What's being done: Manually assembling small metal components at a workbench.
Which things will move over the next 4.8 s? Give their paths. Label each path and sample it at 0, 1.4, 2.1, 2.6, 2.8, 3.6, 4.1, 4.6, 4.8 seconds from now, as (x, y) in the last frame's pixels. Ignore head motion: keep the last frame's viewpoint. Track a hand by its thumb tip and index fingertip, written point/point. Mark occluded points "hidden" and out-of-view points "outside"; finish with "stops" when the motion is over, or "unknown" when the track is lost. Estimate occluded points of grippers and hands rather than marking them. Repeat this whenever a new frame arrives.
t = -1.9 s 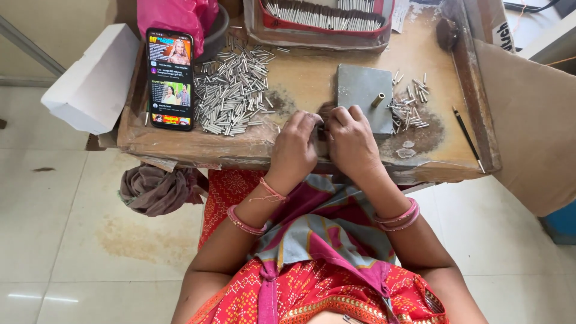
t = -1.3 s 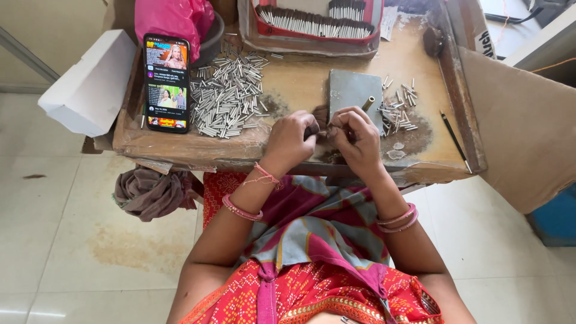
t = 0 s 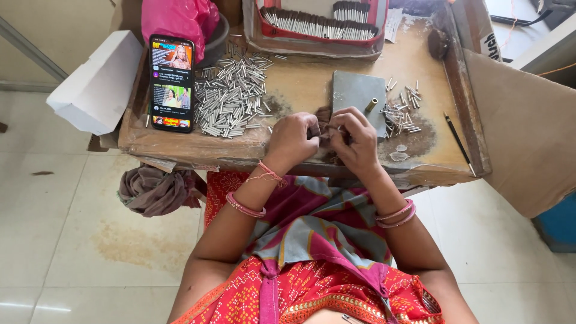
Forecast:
left hand: (316, 140)/(314, 133) (359, 156)/(360, 157) (359, 123)/(356, 114) (357, 128)/(353, 121) (357, 128)/(353, 119) (354, 128)/(350, 119) (368, 141)/(366, 135) (347, 154)/(351, 147) (314, 141)/(315, 137)
right hand: (331, 131)/(332, 126) (367, 155)/(369, 152) (377, 138)/(375, 138) (366, 116)/(364, 112) (361, 120)/(361, 111) (362, 115)/(363, 106) (383, 135)/(380, 133) (363, 152)/(365, 145) (352, 145)/(354, 139)

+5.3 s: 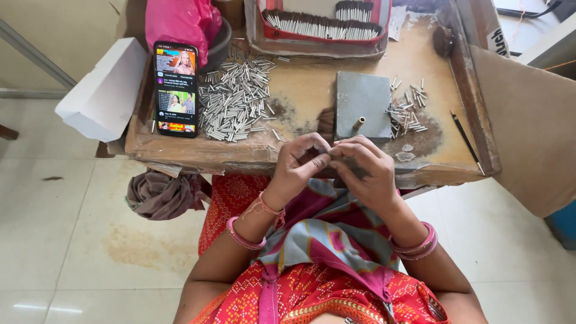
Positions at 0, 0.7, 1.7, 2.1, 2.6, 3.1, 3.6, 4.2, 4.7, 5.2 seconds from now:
small silver ferrule: hidden hidden hidden (334, 146) (368, 169) (367, 174) (364, 179) (363, 176) (370, 182) (367, 168)
left hand: (326, 154)/(324, 154) (320, 141)/(323, 135) (268, 139)/(276, 128) (320, 149)/(326, 141) (361, 170)/(365, 162) (358, 182)/(363, 176) (361, 182)/(353, 178) (358, 181)/(353, 176) (364, 182)/(358, 180) (368, 174)/(359, 171)
right hand: (334, 162)/(337, 149) (378, 156)/(380, 155) (372, 158)/(374, 156) (369, 157)/(369, 157) (375, 167)/(371, 169) (369, 185)/(367, 177) (378, 180)/(377, 178) (368, 181)/(371, 168) (373, 182)/(378, 174) (367, 173)/(371, 167)

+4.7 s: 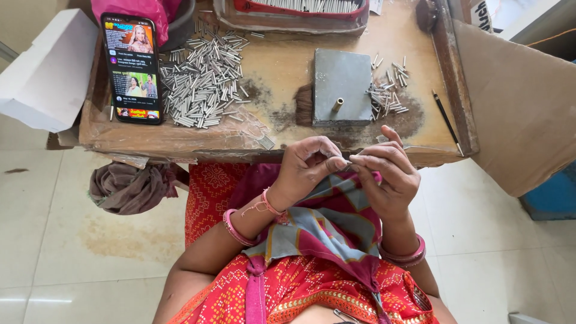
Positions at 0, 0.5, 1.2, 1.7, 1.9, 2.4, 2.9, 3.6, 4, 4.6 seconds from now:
short brass tube: (337, 105) (337, 105) (341, 99) (353, 91) stops
bundle of brown bristles: (304, 105) (304, 105) (308, 101) (301, 90) (299, 93) (302, 101) (304, 105) (308, 113) stops
small silver ferrule: (348, 162) (345, 148) hidden hidden hidden hidden hidden hidden hidden hidden
left hand: (342, 163)/(336, 160) (346, 154)/(336, 152) (311, 100)/(307, 90) (289, 63)/(303, 71) (300, 90)/(297, 86) (302, 106)/(299, 97) (322, 129)/(322, 125) (232, 119)/(235, 115) (323, 142)/(331, 136) (334, 161)/(338, 149)
right hand: (351, 162)/(356, 155) (345, 153)/(349, 146) (341, 100)/(339, 87) (311, 104)/(308, 98) (307, 104)/(307, 96) (319, 97)/(319, 93) (327, 151)/(325, 148) (334, 143)/(335, 141) (340, 144)/(338, 144) (349, 158)/(342, 150)

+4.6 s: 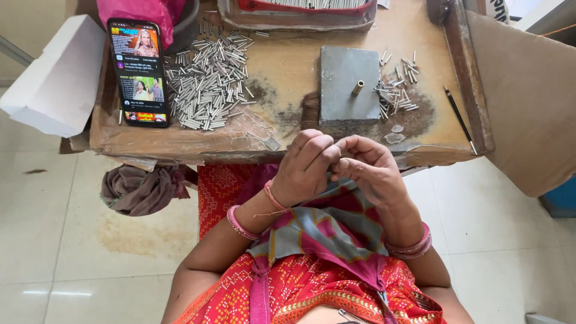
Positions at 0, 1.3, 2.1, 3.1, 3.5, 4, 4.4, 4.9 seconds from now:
bundle of brown bristles: (311, 111) (311, 111) (311, 111) (311, 111) (310, 97) (309, 90) (302, 94) (296, 96)
small silver ferrule: hidden (339, 154) (350, 155) (346, 138) (382, 95) hidden hidden hidden
left hand: (334, 159)/(338, 147) (338, 158)/(332, 154) (347, 158)/(340, 156) (345, 143)/(338, 147) (316, 99)/(313, 94) (307, 63)/(312, 73) (300, 98)/(301, 89) (302, 110)/(300, 95)
right hand: (350, 156)/(343, 148) (347, 157)/(349, 148) (355, 158)/(358, 150) (348, 145)/(350, 140) (378, 102)/(383, 94) (316, 105)/(314, 98) (313, 102)/(314, 97) (333, 107)/(333, 103)

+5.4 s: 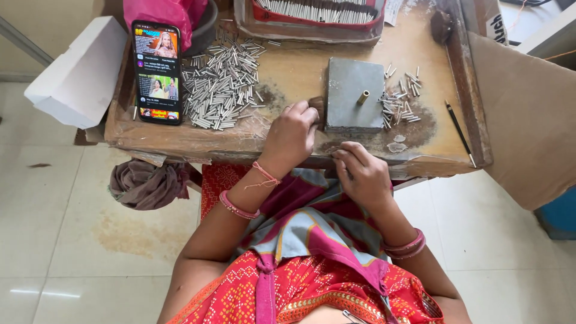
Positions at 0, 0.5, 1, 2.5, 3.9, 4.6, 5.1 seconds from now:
small silver ferrule: hidden hidden hidden hidden (353, 166) (362, 170) (365, 169)
left hand: (314, 128)/(314, 120) (337, 164)/(342, 157) (333, 158)/(333, 158) (343, 173)/(351, 162) (347, 169)/(341, 165) (358, 172)/(352, 169) (360, 168)/(354, 172)
right hand: (339, 159)/(336, 154) (348, 165)/(344, 163) (339, 165)/(341, 154) (357, 172)/(351, 162) (360, 173)/(365, 153) (368, 172)/(371, 167) (368, 172)/(374, 167)

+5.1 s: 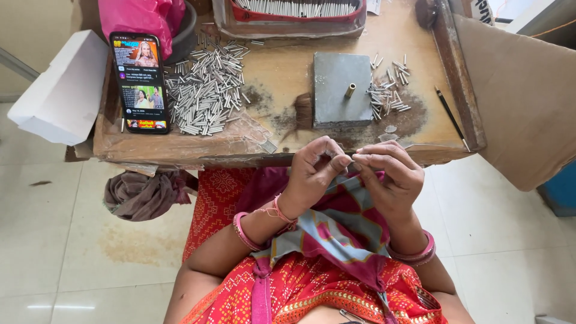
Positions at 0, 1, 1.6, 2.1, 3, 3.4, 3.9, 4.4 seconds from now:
bundle of brown bristles: (303, 112) (303, 112) (303, 112) (296, 103) (291, 107) (300, 106) stops
left hand: (347, 158)/(341, 163) (306, 127)/(303, 117) (274, 121)/(271, 113) (295, 74)/(302, 76) (296, 113)/(292, 107) (301, 130)/(299, 117) (293, 128)/(287, 91) (323, 156)/(328, 153)
right hand: (354, 162)/(359, 157) (326, 130)/(323, 123) (303, 125)/(301, 119) (305, 116)/(301, 110) (303, 109)/(303, 104) (321, 148)/(320, 143) (318, 158)/(317, 154) (337, 156)/(332, 156)

